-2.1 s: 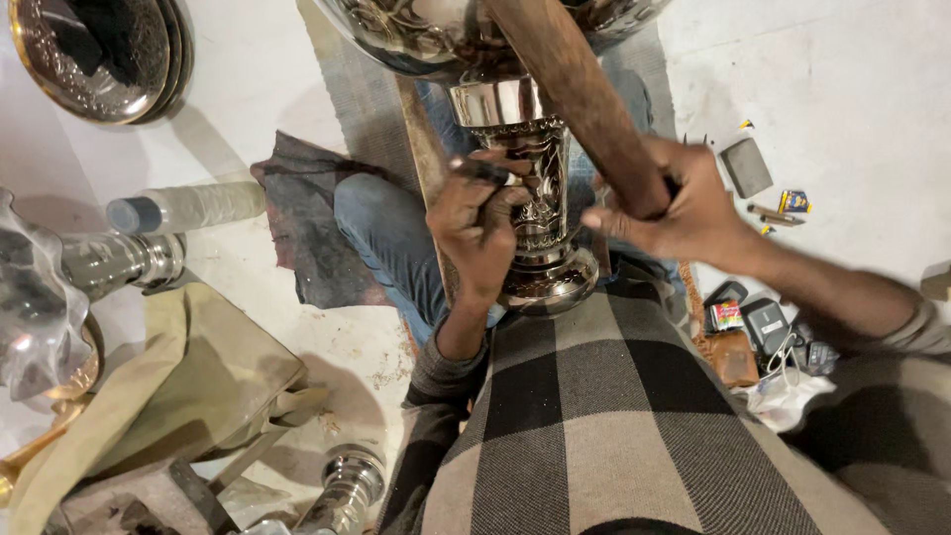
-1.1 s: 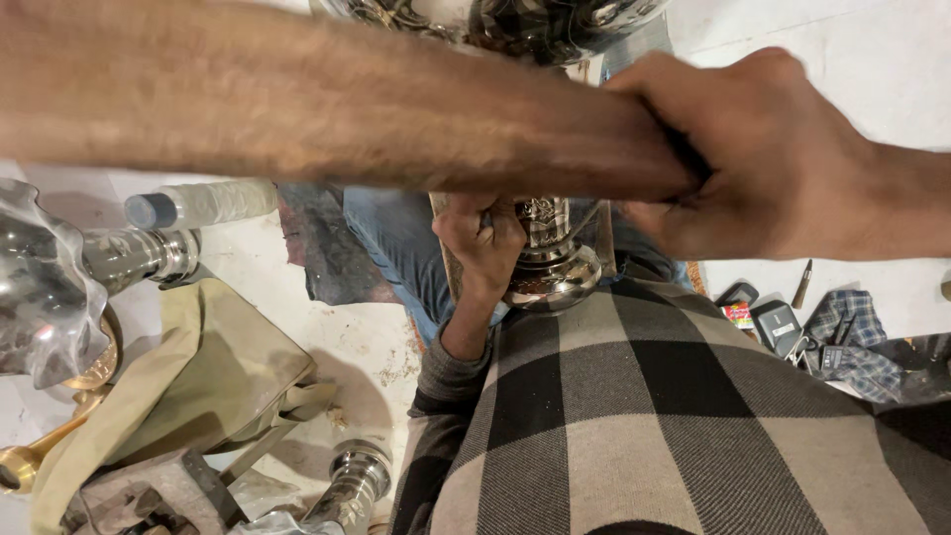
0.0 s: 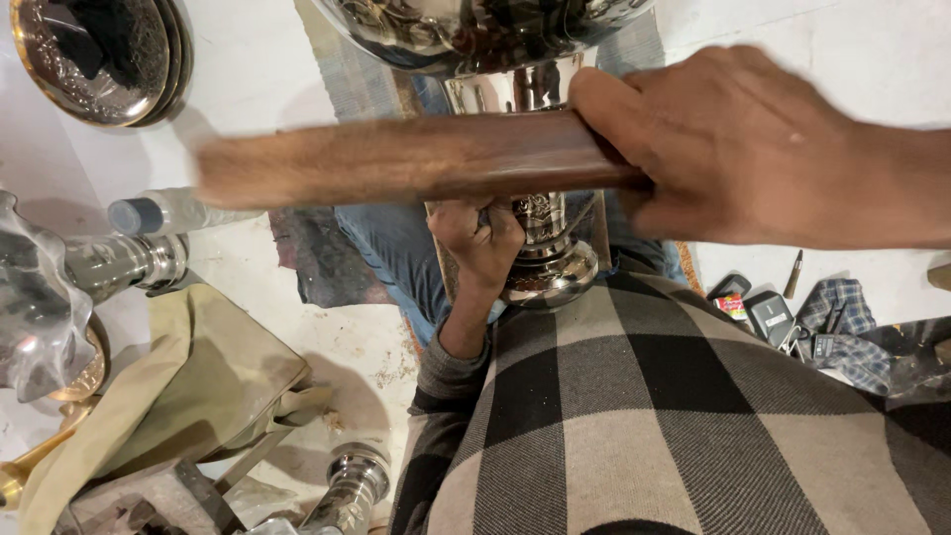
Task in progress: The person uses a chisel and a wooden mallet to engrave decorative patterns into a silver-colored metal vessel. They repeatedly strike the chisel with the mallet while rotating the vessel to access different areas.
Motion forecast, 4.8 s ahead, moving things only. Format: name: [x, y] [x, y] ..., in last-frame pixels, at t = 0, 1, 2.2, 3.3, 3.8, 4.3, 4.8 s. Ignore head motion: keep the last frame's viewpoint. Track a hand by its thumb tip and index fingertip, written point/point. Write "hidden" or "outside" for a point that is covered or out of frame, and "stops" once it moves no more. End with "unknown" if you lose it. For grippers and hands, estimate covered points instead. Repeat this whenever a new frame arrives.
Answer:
wooden stick mallet: [431, 158] [450, 151] [514, 92] [666, 31] [552, 89] [517, 109] [538, 79]
small metal chisel: hidden hidden hidden [469, 148] [527, 153] [532, 146] [539, 139]
left hand: [494, 188]/[500, 184] [500, 197]/[505, 187] [500, 192]/[495, 150] [497, 164]/[474, 154] [495, 193]/[499, 147] [493, 168]/[491, 152] [507, 167]/[502, 120]
right hand: [645, 187]/[590, 93] [677, 172]/[660, 118] [696, 122]/[670, 60] [596, 145]/[613, 142] [665, 127]/[668, 98] [696, 113]/[671, 58] [655, 119]/[657, 58]

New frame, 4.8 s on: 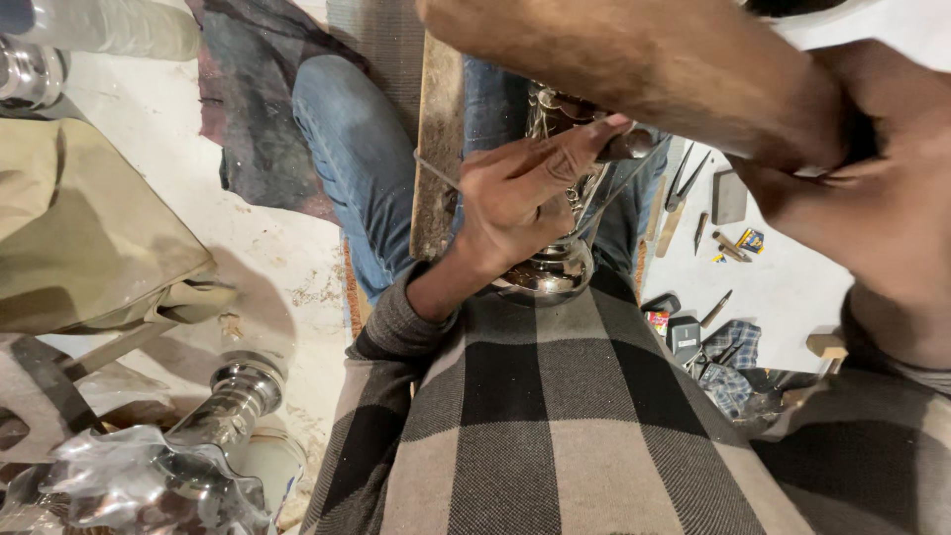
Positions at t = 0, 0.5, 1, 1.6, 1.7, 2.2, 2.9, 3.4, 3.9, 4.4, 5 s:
wooden stick mallet: [646, 67] [612, 112] [603, 72] [629, 56] [620, 92] [705, 59] [642, 97] [732, 63] [635, 68] [692, 65] [902, 177]
small metal chisel: [627, 143] hidden hidden [606, 135] [607, 134] [613, 132] [624, 127] [633, 123] [605, 129] [574, 124] [655, 129]
left hand: [565, 152]/[610, 110] [547, 163]/[591, 120] [546, 169]/[588, 118] [549, 165]/[586, 118] [548, 168]/[589, 115] [545, 166]/[594, 120] [549, 169]/[600, 115] [564, 167]/[612, 116] [562, 173]/[597, 99] [553, 130]/[579, 111] [574, 142]/[632, 105]
right hand: [751, 171]/[792, 109] [790, 178]/[796, 120] [786, 186]/[794, 119] [791, 189]/[807, 111] [785, 190]/[810, 123] [798, 172]/[805, 99] [807, 193]/[834, 146] [779, 159]/[799, 120] [814, 169]/[827, 124] [788, 160]/[799, 119] [799, 194]/[827, 177]

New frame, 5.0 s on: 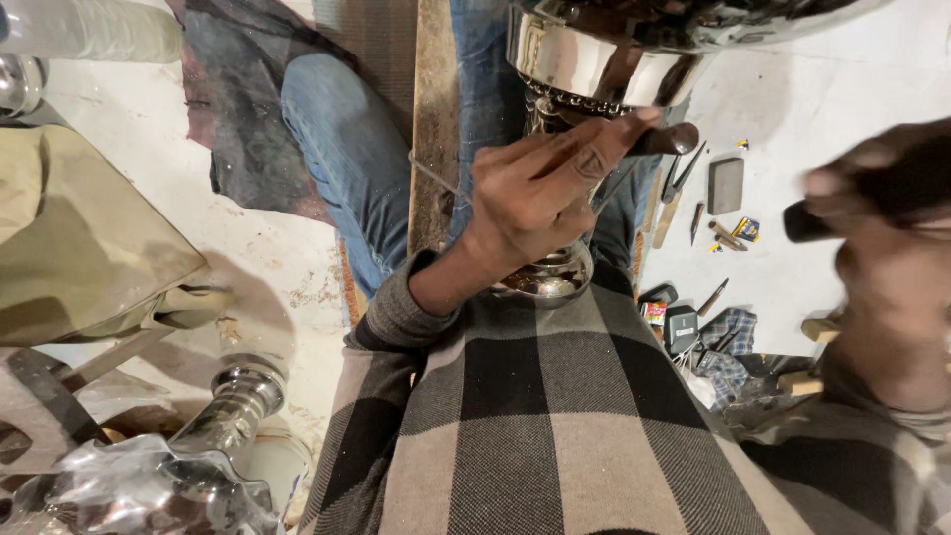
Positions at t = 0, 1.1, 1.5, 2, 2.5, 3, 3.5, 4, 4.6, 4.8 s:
wooden stick mallet: [899, 181] [916, 144] [915, 133] [829, 95] [908, 133] [859, 97] [914, 130] [787, 89] [872, 107] [811, 223]
small metal chisel: [657, 141] [663, 139] [664, 137] [667, 134] [674, 132] [679, 130] [678, 122] [641, 108] [596, 91] [598, 123]
left hand: [574, 151]/[634, 121] [573, 155]/[634, 120] [576, 152]/[632, 123] [574, 154]/[635, 117] [584, 155]/[638, 117] [584, 149]/[641, 117] [580, 137]/[652, 106] [576, 154]/[637, 107] [586, 132]/[601, 114] [594, 133]/[612, 114]
right hand: [797, 197]/[824, 180] [861, 158]/[868, 170] [847, 133]/[851, 141] [844, 156]/[861, 157] [848, 156]/[870, 157] [835, 185]/[844, 183] [852, 151]/[885, 155] [860, 128]/[885, 119] [801, 151]/[848, 137] [634, 173]/[679, 159]

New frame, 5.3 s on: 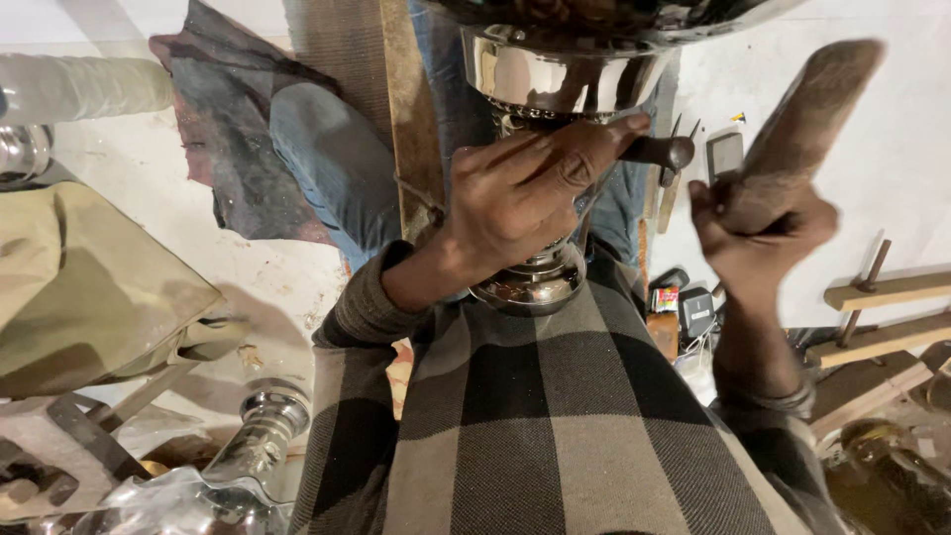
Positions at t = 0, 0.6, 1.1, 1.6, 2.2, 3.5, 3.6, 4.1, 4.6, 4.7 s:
wooden stick mallet: [795, 137] [911, 117] [846, 133] [903, 69] [784, 94] [731, 236] [674, 243] [687, 120] [818, 79] [777, 76]
small metal chisel: [651, 150] [647, 144] [648, 139] [647, 136] [648, 135] [574, 134] [622, 128] [648, 115] stops
large engraved silver vessel: [565, 77] [565, 77] [565, 77] [565, 77] [565, 77] [560, 58] [556, 64] [579, 68] stops
left hand: [575, 149]/[614, 133] [569, 149]/[610, 131] [563, 154]/[607, 134] [558, 143]/[613, 120] [567, 136]/[621, 113] [572, 151]/[590, 132] [574, 146]/[608, 121] [553, 136]/[639, 98] [559, 138]/[652, 99] [557, 139]/[639, 98]
right hand: [705, 188]/[716, 194] [851, 194]/[873, 189] [834, 157]/[849, 153] [856, 145]/[870, 139] [820, 153]/[837, 160] [597, 216]/[609, 210] [580, 227]/[596, 215] [654, 190]/[673, 189] [771, 168]/[806, 164] [793, 150]/[831, 146]

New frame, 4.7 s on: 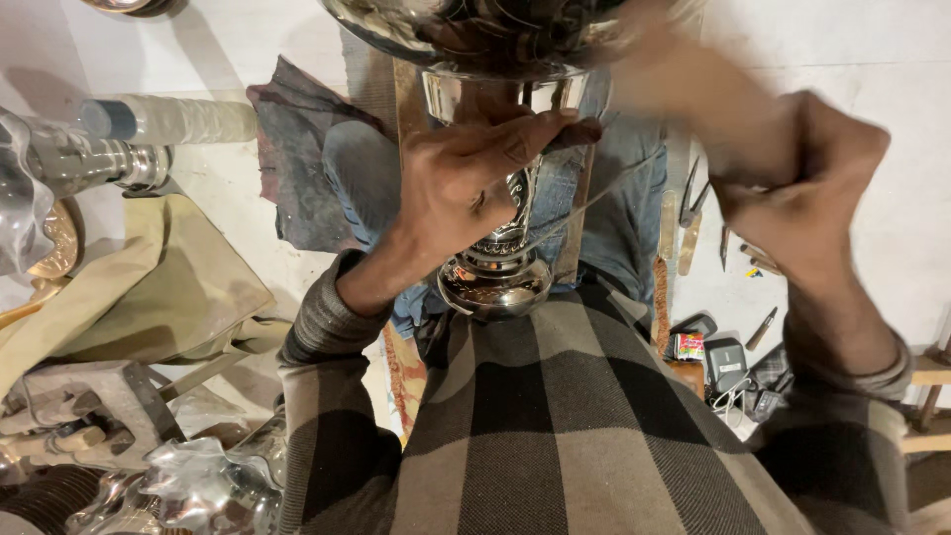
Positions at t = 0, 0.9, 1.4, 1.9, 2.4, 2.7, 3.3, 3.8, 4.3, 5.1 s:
wooden stick mallet: [706, 104] [808, 149] [727, 171] [562, 110] [513, 73] [521, 103] [506, 74] [522, 85] [505, 46] [800, 114]
small metal chisel: [572, 134] [453, 118] [522, 146] [518, 155] hidden hidden hidden hidden [526, 136] [412, 88]
left hand: [495, 155]/[551, 119] [496, 148]/[444, 106] [492, 161]/[504, 128] [490, 168]/[508, 125] [478, 173]/[502, 126] [481, 169]/[504, 126] [486, 166]/[503, 120] [486, 169]/[509, 124] [490, 154]/[499, 115] [455, 132]/[433, 87]
right hand: [731, 173]/[764, 168] [681, 159]/[695, 148] [638, 259]/[650, 257] [673, 222]/[697, 180] [702, 216]/[725, 173] [699, 202]/[727, 176] [687, 205]/[717, 158] [696, 198]/[729, 162] [695, 202]/[725, 148] [662, 191]/[674, 197]

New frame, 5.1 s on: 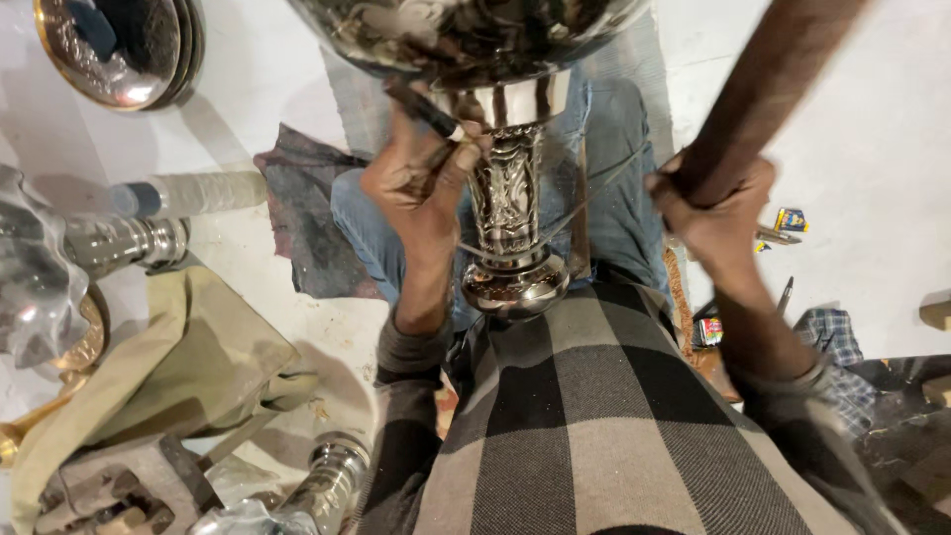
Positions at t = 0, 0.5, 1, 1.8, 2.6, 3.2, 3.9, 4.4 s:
wooden stick mallet: [765, 82] [668, 196] [638, 214] [795, 172] [657, 164] [676, 189] [651, 194] [651, 211]
small metal chisel: [426, 111] [494, 144] [546, 154] [545, 155] [546, 158] [544, 163] [547, 170] [552, 176]
left hand: [467, 144]/[446, 106] [469, 145]/[511, 146] [487, 155]/[540, 136] [482, 163]/[543, 136] [476, 160]/[549, 136] [476, 163]/[549, 141] [483, 153]/[553, 142] [494, 151]/[559, 157]
right hand: [658, 173]/[669, 176] [620, 248]/[633, 247] [602, 252]/[616, 250] [682, 209]/[694, 197] [688, 226]/[692, 213] [673, 237]/[686, 226] [663, 238]/[685, 234] [663, 239]/[671, 240]

